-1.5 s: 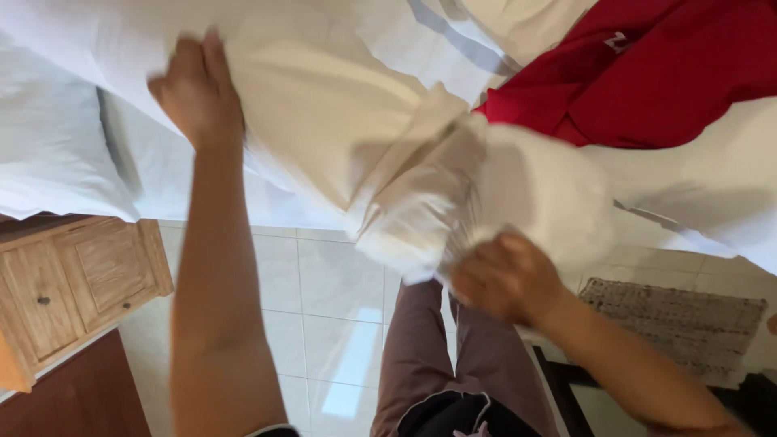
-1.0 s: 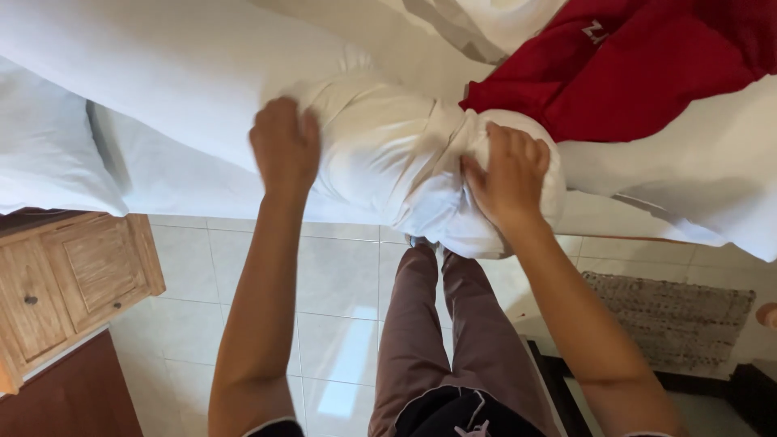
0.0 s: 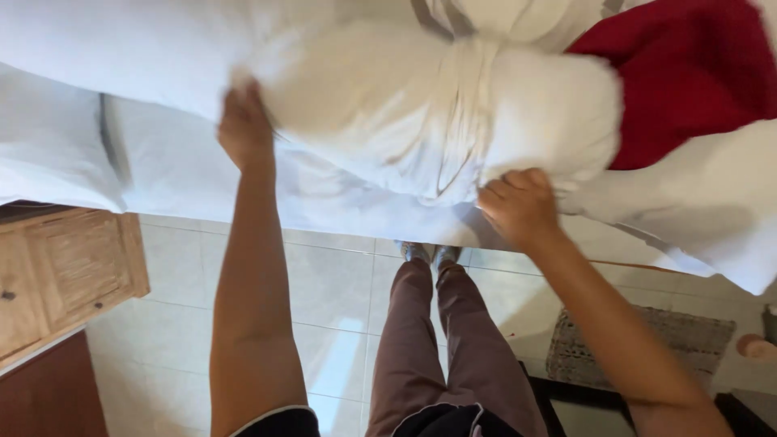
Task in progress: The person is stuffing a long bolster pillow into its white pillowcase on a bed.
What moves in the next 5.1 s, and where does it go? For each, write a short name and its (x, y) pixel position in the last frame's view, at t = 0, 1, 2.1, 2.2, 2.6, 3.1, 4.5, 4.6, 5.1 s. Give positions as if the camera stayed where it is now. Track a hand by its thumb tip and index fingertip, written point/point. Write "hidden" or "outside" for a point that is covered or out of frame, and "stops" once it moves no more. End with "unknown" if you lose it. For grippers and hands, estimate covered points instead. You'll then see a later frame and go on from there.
long white bolster pillow: (291, 73) (270, 93) (270, 103) (262, 116) (258, 130) (270, 99) (246, 116) (237, 124) (239, 138)
white bolster pillowcase: (388, 115) (382, 158) (359, 154) (364, 172) (355, 176) (370, 131) (384, 159) (373, 168) (374, 200)
left hand: (251, 83)/(236, 92) (348, 64)/(325, 58) (306, 64)/(290, 75) (340, 85)/(314, 103) (233, 44)/(198, 39) (232, 132)/(238, 140) (320, 128)/(304, 123) (320, 141)/(303, 140) (310, 114)/(316, 124)
right hand: (478, 199)/(483, 201) (445, 210)/(461, 201) (475, 173)/(486, 163) (469, 203)/(479, 198) (465, 233)/(497, 249) (473, 219)/(486, 220) (466, 172)/(480, 178) (468, 135)/(481, 121) (443, 180)/(457, 186)

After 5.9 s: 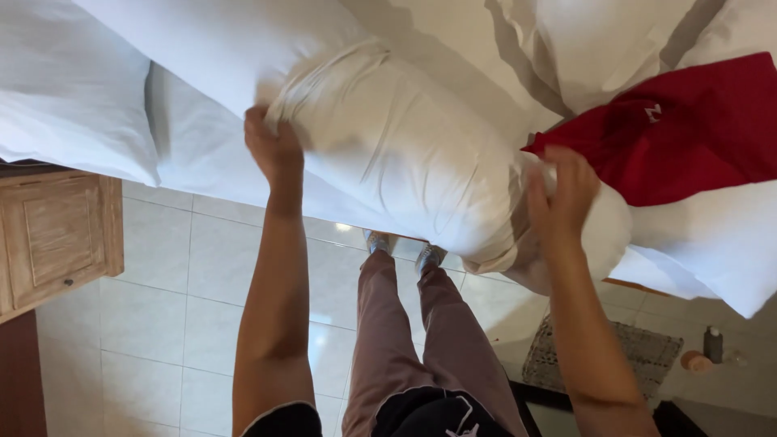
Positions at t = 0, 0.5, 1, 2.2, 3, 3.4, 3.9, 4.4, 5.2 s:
long white bolster pillow: (334, 103) (335, 121) (365, 96) (373, 111) (377, 109) (350, 118) (312, 151) (251, 115) (355, 145)
white bolster pillowcase: (401, 152) (407, 175) (429, 127) (419, 134) (440, 135) (437, 155) (403, 193) (365, 99) (371, 138)
left hand: (279, 123)/(270, 108) (386, 79)/(368, 76) (217, 14)/(226, 41) outside (324, 71)/(320, 50) (318, 107)/(306, 96) (300, 112)/(287, 87) (94, 213)/(81, 204) (437, 155)/(423, 99)
right hand: (532, 169)/(545, 159) (433, 180)/(451, 189) (458, 200)/(489, 215) (441, 179)/(468, 192) (574, 221)/(581, 225) (405, 97)/(404, 87) (352, 165)/(366, 173) (316, 194)/(356, 188) (537, 112)/(542, 107)

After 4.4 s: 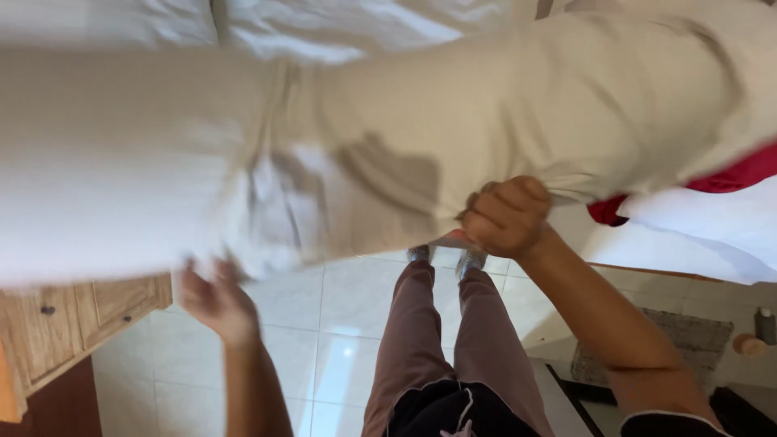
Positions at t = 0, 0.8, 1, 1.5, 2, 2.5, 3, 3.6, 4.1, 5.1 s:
long white bolster pillow: (364, 158) (435, 170) (443, 169) (451, 193) (466, 196) (512, 199) (493, 208) (493, 210) (523, 226) (493, 209)
white bolster pillowcase: (474, 134) (449, 162) (457, 162) (451, 193) (464, 202) (508, 209) (484, 217) (489, 221) (536, 225) (499, 210)
left hand: (217, 261)/(203, 254) (523, 174)/(512, 124) (536, 177)/(525, 114) (512, 218)/(496, 175) (520, 243)/(508, 204) (582, 205)/(552, 145) (564, 210)/(531, 162) (568, 225)/(536, 183) (525, 204)/(487, 155) (433, 258)/(422, 263)
right hand: (447, 228)/(479, 218) (604, 120)/(608, 115) (587, 136)/(588, 130) (588, 162)/(581, 169) (608, 128)/(608, 132) (663, 155)/(654, 160) (588, 172)/(602, 167) (587, 131)/(590, 127) (663, 130)/(668, 133) (490, 204)/(498, 163)

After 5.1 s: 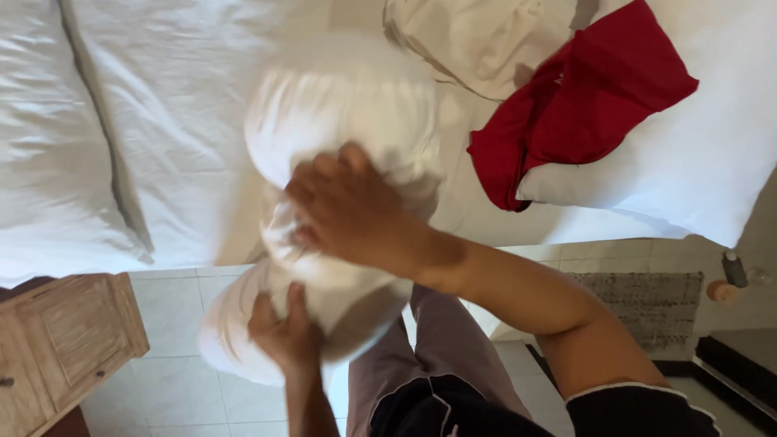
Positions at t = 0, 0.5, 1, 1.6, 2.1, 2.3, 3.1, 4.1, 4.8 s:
long white bolster pillow: (334, 231) (357, 223) (353, 230) (356, 234) (363, 225) (354, 198) (254, 167) (232, 121) (234, 118)
white bolster pillowcase: (340, 231) (351, 229) (359, 224) (363, 223) (371, 208) (361, 181) (262, 150) (232, 121) (235, 107)
left hand: (294, 285)/(292, 290) (405, 214)/(386, 214) (416, 226)/(400, 221) (420, 233)/(406, 225) (413, 224)/(398, 215) (364, 175)/(343, 176) (232, 193)/(192, 152) (294, 129)/(250, 102) (286, 132)/(241, 115)
right hand: (297, 235)/(298, 193) (430, 158)/(447, 154) (468, 89)/(479, 92) (411, 141)/(425, 137) (435, 118)/(451, 79) (387, 212)/(402, 176) (303, 121)/(334, 93) (308, 15)/(299, 13) outside

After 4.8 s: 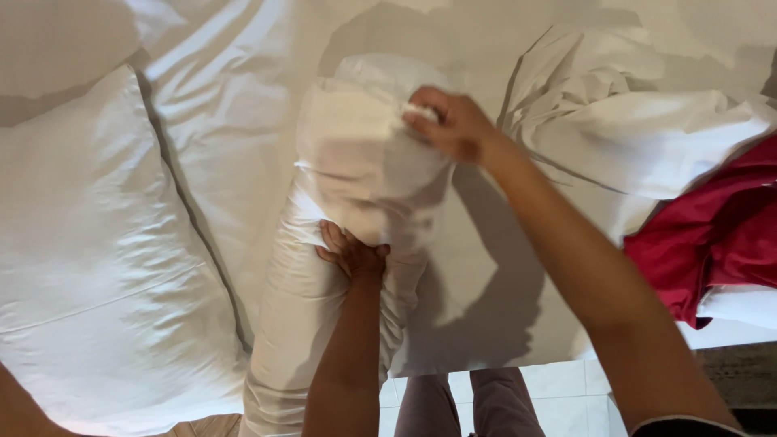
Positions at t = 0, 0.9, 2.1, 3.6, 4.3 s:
long white bolster pillow: (346, 255) (344, 253) (354, 348) (359, 360) (357, 364)
white bolster pillowcase: (346, 243) (345, 243) (362, 327) (373, 341) (367, 344)
left hand: (387, 235)/(341, 225) (390, 229)/(343, 204) (377, 409)/(352, 351) (400, 391)/(373, 348) (354, 354)/(318, 315)
right hand: (412, 111)/(415, 110) (434, 167)/(464, 139) (434, 273)/(438, 267) (381, 299)/(394, 304) (411, 334)/(428, 319)

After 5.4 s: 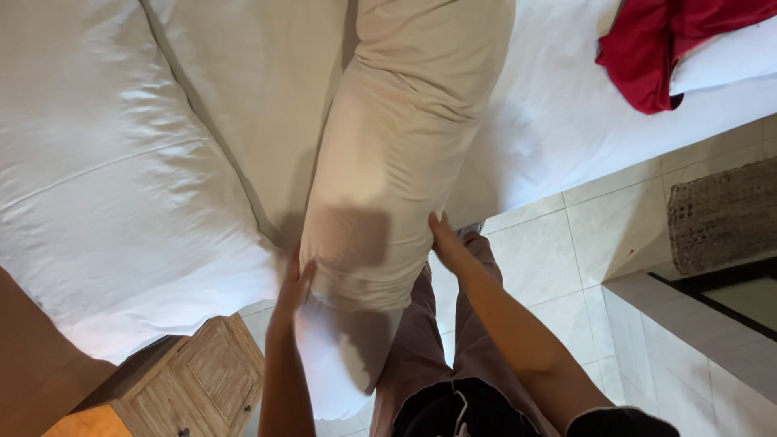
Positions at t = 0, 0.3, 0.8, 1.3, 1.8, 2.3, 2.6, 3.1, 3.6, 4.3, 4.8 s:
long white bolster pillow: (388, 176) (382, 156) (433, 157) (445, 148) (452, 127) (450, 117) (448, 121) (449, 95) (435, 95) (430, 134) (412, 130)
white bolster pillowcase: (395, 158) (386, 143) (427, 118) (435, 116) (443, 102) (444, 91) (443, 94) (442, 69) (430, 82) (427, 123) (411, 123)
left hand: (316, 259)/(300, 239) (315, 247)/(303, 237) (368, 229)/(361, 220) (469, 145)/(420, 101) (463, 145)/(417, 106) (445, 146)/(407, 113) (437, 151)/(395, 122) outside outside (366, 100)/(337, 86) (374, 175)/(361, 168)
right hand: (432, 211)/(435, 203) (416, 200)/(417, 216) (410, 171)/(428, 184) (473, 4)/outside (480, 6)/(478, 2) (464, 44)/(464, 45) (439, 138)/(441, 125) (413, 58)/(410, 54) (467, 91)/(474, 65) (485, 135)/(488, 122) (461, 168)/(465, 159)

